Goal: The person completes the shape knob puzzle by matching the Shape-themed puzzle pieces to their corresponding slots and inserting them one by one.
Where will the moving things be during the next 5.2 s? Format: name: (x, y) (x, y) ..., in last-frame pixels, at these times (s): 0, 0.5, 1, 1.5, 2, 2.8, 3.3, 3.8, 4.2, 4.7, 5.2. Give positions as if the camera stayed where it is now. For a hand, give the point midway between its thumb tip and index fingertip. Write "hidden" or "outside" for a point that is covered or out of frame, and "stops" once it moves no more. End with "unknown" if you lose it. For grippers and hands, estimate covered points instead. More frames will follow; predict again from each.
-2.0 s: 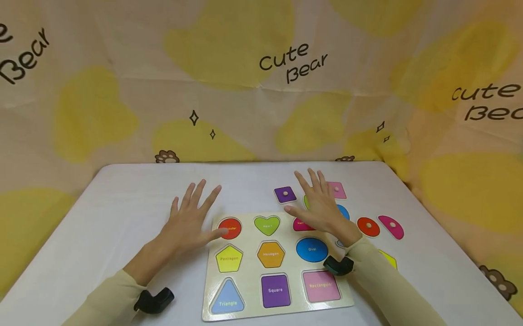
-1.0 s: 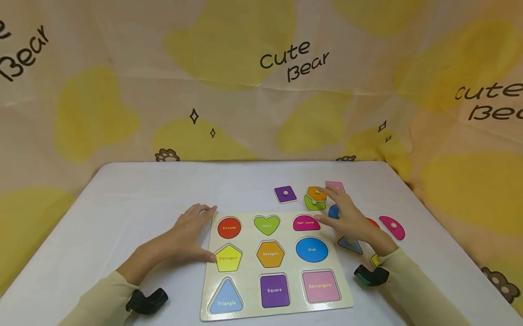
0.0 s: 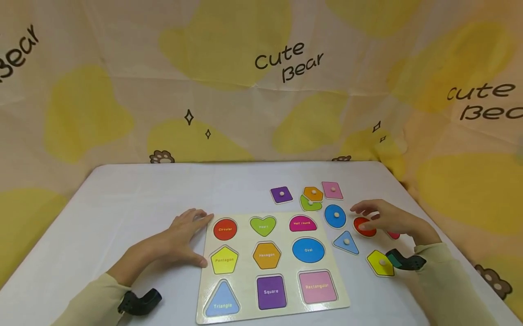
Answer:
red circle knob puzzle piece: (364, 226) (365, 227) (364, 225) (348, 214) (331, 213) (303, 212) (289, 215) (275, 216) (265, 215) (252, 217) (235, 218)
right hand: (351, 220) (361, 228) (361, 227) (346, 214) (329, 213) (300, 213) (287, 215) (272, 215) (261, 215) (249, 217) (233, 218)

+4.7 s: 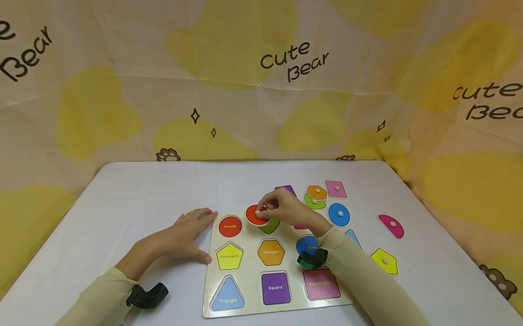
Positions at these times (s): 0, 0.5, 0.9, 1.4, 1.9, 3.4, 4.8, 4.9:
red circle knob puzzle piece: (257, 215) (241, 216) (237, 218) (232, 222) (228, 225) stops
right hand: (254, 215) (238, 216) (233, 217) (228, 221) (224, 225) (224, 226) (271, 203) (276, 199)

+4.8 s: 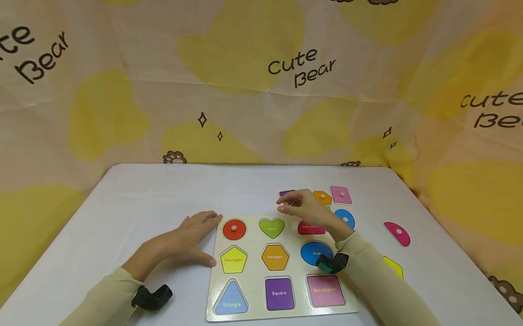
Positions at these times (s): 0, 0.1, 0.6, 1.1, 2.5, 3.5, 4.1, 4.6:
green heart knob puzzle piece: (327, 208) (327, 208) (327, 208) (327, 208) (319, 206) (312, 201) (303, 203) (294, 207)
right hand: (276, 207) (281, 203) (301, 198) (311, 205) (318, 207) (310, 202) (302, 203) (291, 208)

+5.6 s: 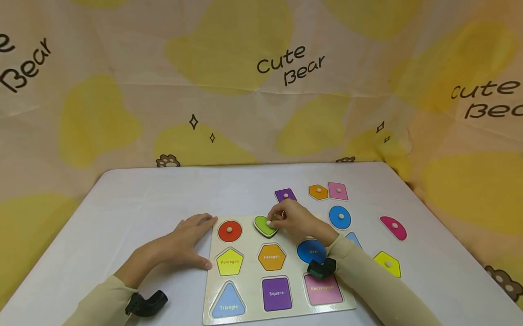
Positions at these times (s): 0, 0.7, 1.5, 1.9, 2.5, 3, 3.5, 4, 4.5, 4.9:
right hand: (266, 224) (264, 226) (265, 226) (265, 226) (265, 226) (267, 220) (272, 212) (282, 199) (301, 193) (325, 188)

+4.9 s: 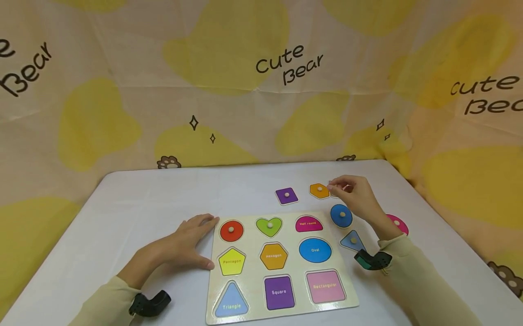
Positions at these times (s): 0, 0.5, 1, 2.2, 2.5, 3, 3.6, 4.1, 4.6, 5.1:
magenta semicircle knob puzzle piece: (398, 224) (398, 224) (398, 224) (398, 224) (396, 225) (397, 225) (393, 222) (383, 217) (369, 212) (350, 206)
right hand: (326, 187) (349, 184) (362, 189) (388, 218) (391, 223) (393, 224) (389, 222) (378, 216) (366, 213) (346, 207)

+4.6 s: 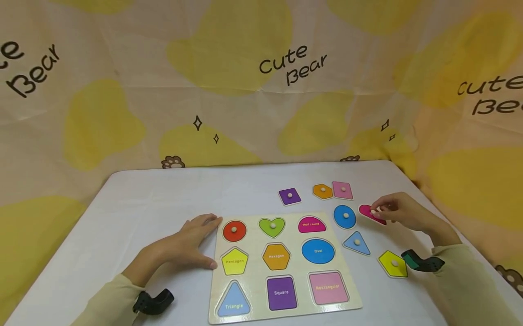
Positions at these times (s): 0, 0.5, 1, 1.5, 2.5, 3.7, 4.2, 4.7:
magenta semicircle knob puzzle piece: (373, 214) (353, 208) (335, 202) (323, 206) (312, 215) (311, 223) stops
right hand: (369, 214) (350, 208) (332, 204) (320, 206) (309, 215) (307, 223) stops

